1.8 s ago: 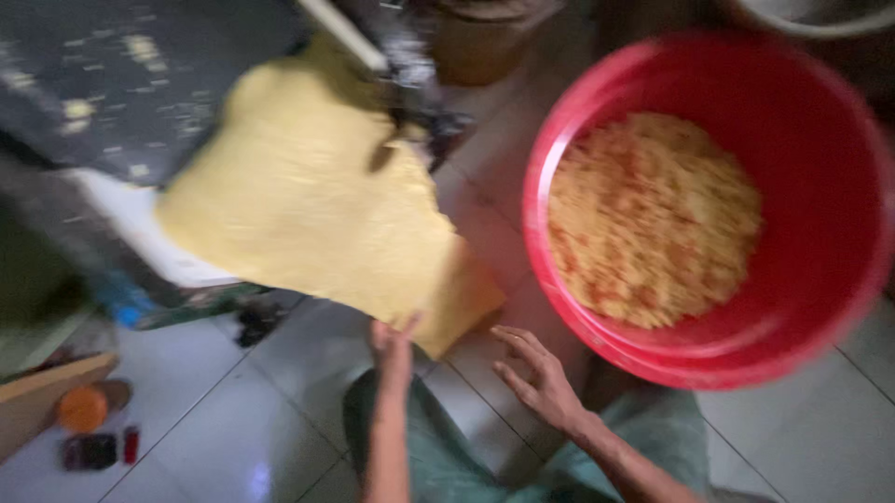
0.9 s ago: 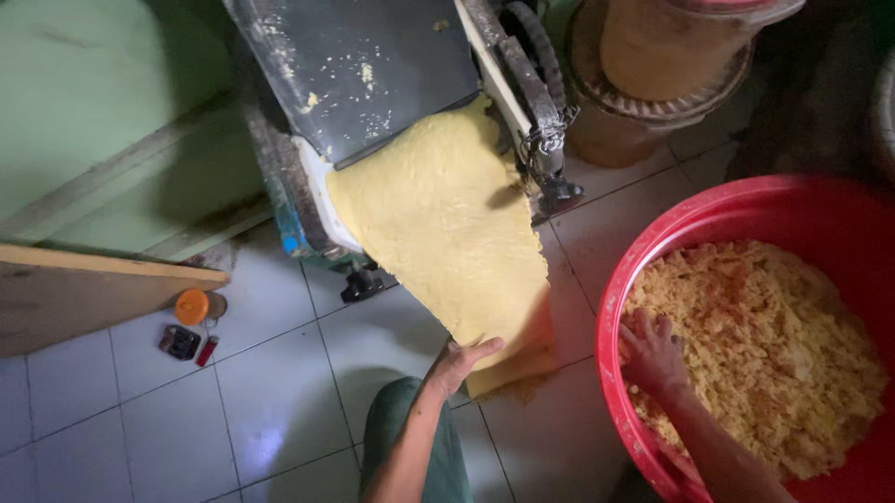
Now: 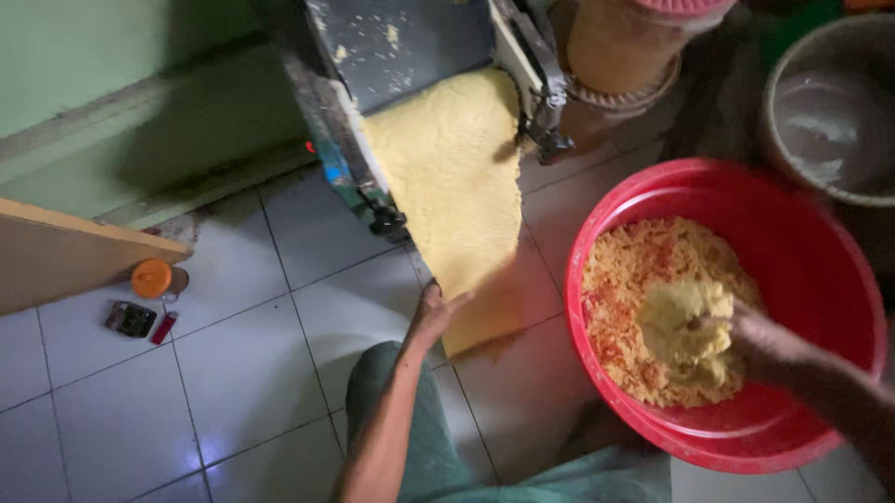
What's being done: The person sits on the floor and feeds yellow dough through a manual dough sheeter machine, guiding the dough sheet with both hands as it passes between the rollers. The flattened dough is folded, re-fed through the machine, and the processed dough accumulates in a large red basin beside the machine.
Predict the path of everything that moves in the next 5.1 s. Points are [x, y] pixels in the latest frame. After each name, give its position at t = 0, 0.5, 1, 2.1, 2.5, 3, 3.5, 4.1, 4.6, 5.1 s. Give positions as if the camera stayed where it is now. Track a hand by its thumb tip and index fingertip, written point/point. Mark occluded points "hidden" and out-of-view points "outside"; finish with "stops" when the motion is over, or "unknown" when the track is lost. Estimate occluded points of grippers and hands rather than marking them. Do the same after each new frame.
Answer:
yellow dough sheet: [454, 196] [480, 198] [473, 197] [469, 201] [470, 183] [463, 176] [472, 164] [467, 208] [478, 186] [475, 206]
clump of crumbly yellow dough: [685, 328] [449, 14] [403, 34] [410, 22] [399, 38] [408, 15] [408, 53] [418, 38] [420, 62] [405, 62]
left hand: [472, 293]/[467, 277] [481, 303]/[480, 276] [471, 281]/[461, 257] [468, 281]/[470, 266] [457, 276]/[452, 267] [448, 262]/[432, 236] [447, 261]/[436, 244] [463, 286]/[447, 264] [478, 297]/[458, 286] [465, 291]/[479, 282]
right hand: [703, 316]/[674, 300] [423, 18]/outside [432, 65]/[405, 2] [380, 91]/[375, 82] [414, 65]/[402, 60] [364, 66]/[345, 41] [432, 26]/[413, 6] [404, 99]/[394, 86] [469, 62]/[451, 49] [403, 87]/[401, 68]

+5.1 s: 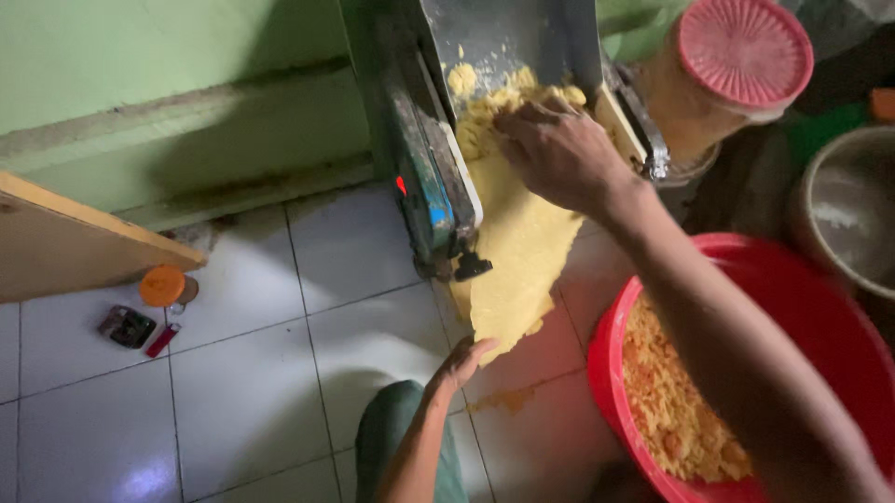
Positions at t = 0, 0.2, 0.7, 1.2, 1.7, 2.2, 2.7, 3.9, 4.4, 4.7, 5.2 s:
yellow dough sheet: [515, 251] [521, 241] [528, 253] [526, 254] [525, 246] [515, 254] [516, 236] hidden hidden hidden [493, 256]
clump of crumbly yellow dough: [501, 115] [483, 125] [492, 129] [490, 135] [492, 135] [567, 113] [494, 133] hidden hidden hidden hidden
left hand: [498, 336]/[508, 327] [490, 329]/[509, 326] [499, 345]/[521, 342] [500, 336]/[522, 331] [454, 321]/[505, 321] [505, 350]/[506, 324] [509, 339]/[514, 321] unknown
right hand: [496, 137]/[493, 119] [482, 97]/[485, 74] [494, 103]/[492, 80] [489, 106]/[484, 74] [516, 113]/[517, 106] [471, 132]/[479, 122] [530, 142]/[549, 134] [672, 419]/[670, 405] [568, 430]/[566, 410] [518, 471]/[525, 444] [496, 400]/[533, 366]

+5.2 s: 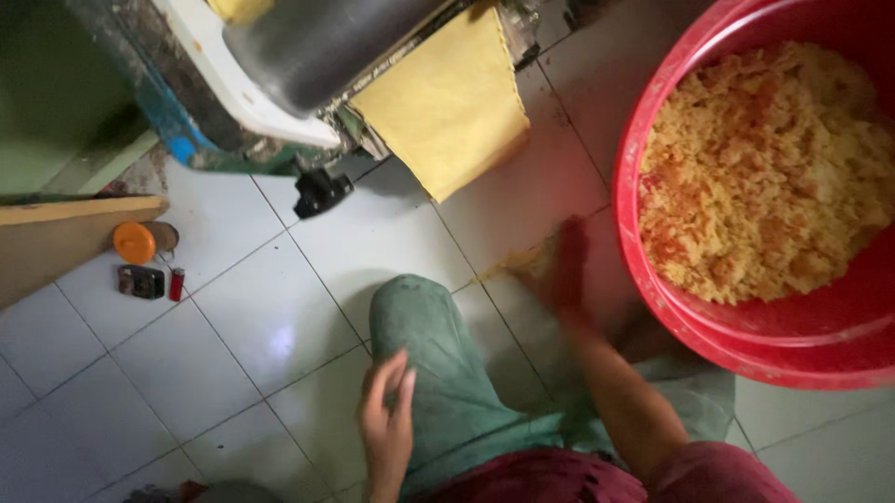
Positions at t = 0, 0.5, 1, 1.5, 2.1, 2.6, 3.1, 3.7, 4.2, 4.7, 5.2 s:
yellow dough sheet: [441, 105] [441, 105] [441, 105] [441, 105] [462, 81] [447, 104] [480, 151] [395, 38] [380, 25] stops
large red basin: [811, 175] [811, 175] [811, 175] [811, 175] [811, 175] [811, 175] [811, 175] [811, 175] [811, 175] [818, 204] [765, 185]
small yellow dough scraps: [512, 263] [479, 276] [512, 263] [683, 247] hidden hidden hidden hidden hidden hidden hidden
left hand: [410, 369]/[405, 349] [415, 379]/[405, 362] [409, 371]/[400, 353] [428, 241]/[412, 217] [434, 94]/[430, 86] [440, 143]/[440, 116] [470, 209]/[460, 201] outside [456, 133]/[420, 63] [631, 292]/[592, 257] [553, 195]/[527, 151]
right hand: [507, 261]/[545, 215] [495, 301]/[467, 290] [508, 270]/[498, 251] [690, 241]/[680, 220] [555, 153]/[551, 124] [494, 104]/[495, 66] [545, 159]/[550, 110] outside [745, 136]/[795, 57] [666, 286]/[611, 227] [581, 270]/[555, 210]

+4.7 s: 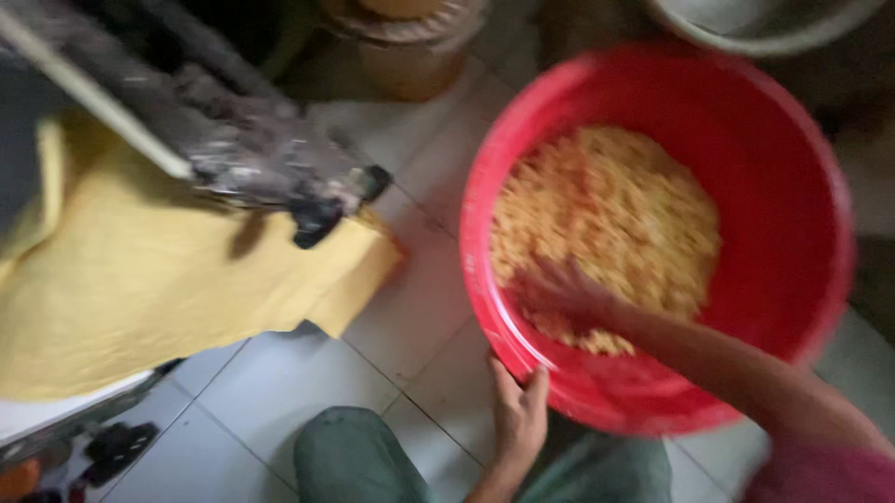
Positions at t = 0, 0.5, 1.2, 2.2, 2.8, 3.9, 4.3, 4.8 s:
yellow dough sheet: [168, 272] [168, 272] [168, 272] [168, 272] [171, 273] [241, 238] [269, 261] [234, 296]
large red basin: [657, 240] [599, 246] [592, 254] stops
clump of crumbly yellow dough: hidden hidden [560, 285] outside outside outside outside outside
left hand: [535, 364]/[496, 337] [431, 302]/[394, 271] [384, 392]/[372, 376] [387, 366]/[372, 351] [350, 287]/[305, 271] [347, 263]/[334, 251] [397, 326]/[364, 308] [381, 339]/[374, 319]
right hand: [579, 336]/[513, 297] [498, 347]/[457, 297] [574, 295]/[538, 258] [64, 168]/outside outside [43, 177]/outside outside outside

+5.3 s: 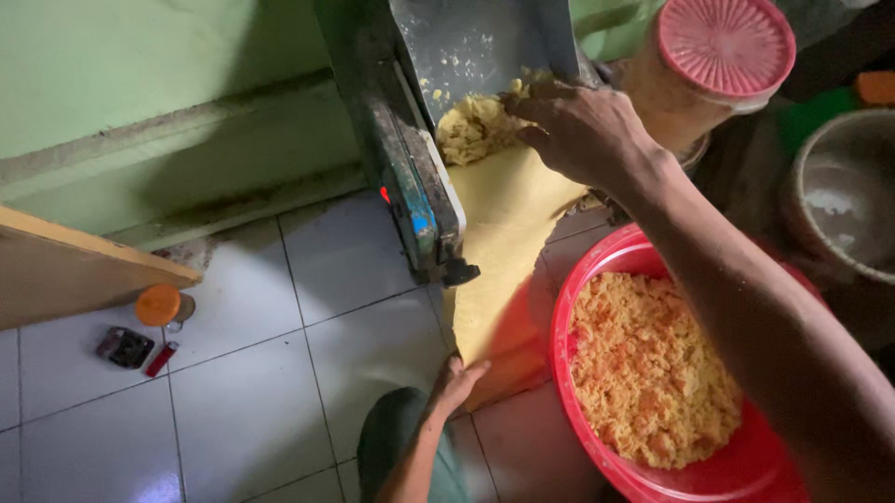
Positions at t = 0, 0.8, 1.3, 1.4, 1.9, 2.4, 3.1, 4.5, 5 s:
yellow dough sheet: [501, 251] [508, 268] [494, 231] [484, 231] [484, 235] [484, 235] [500, 242] [509, 250] [510, 248]
clump of crumbly yellow dough: [478, 126] [502, 115] [468, 137] [468, 137] [468, 137] [468, 137] [468, 137] hidden hidden
clump of crumbly yellow dough: hidden hidden hidden hidden hidden [607, 404] [558, 101] [478, 100] [477, 100]
left hand: [491, 361]/[483, 354] [494, 345]/[486, 337] [484, 364]/[480, 346] [475, 354]/[465, 337] [589, 468]/[551, 425] [465, 380]/[419, 359] [508, 336]/[503, 319] [507, 370]/[509, 344] [502, 375]/[500, 347]
right hand: [522, 131]/[507, 103] [455, 150]/[447, 119] [584, 282]/[590, 229] [619, 364]/[617, 301] [602, 456]/[556, 411] [606, 428]/[588, 365] [574, 144]/[541, 110] [518, 124]/[490, 84] [534, 133]/[515, 110]

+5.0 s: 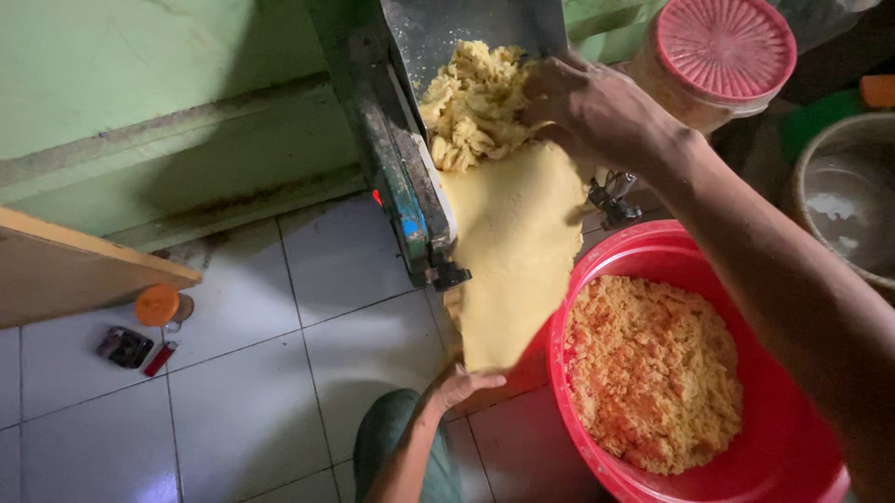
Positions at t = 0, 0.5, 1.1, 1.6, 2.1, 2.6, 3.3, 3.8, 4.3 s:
yellow dough sheet: [510, 251] [511, 265] [510, 272] [503, 254] [504, 274] [504, 243] [509, 225] stops
clump of crumbly yellow dough: [478, 105] [477, 102] [488, 90] [482, 100] [490, 89] [475, 109] [492, 111] stops
left hand: [502, 378]/[500, 349] [506, 385]/[511, 364] [514, 387]/[513, 365] [489, 358]/[478, 368] [499, 362]/[488, 359] [490, 328]/[477, 333] [473, 343]/[459, 329] [483, 351]/[480, 335] [482, 332]/[483, 322]
right hand: [534, 138]/[515, 115] [503, 141]/[490, 141] [495, 145]/[456, 142] [510, 142]/[513, 136] [461, 160]/[454, 144] [507, 105]/[492, 84] [548, 255]/[540, 250] [510, 363]/[507, 355] [768, 412]/[785, 381]

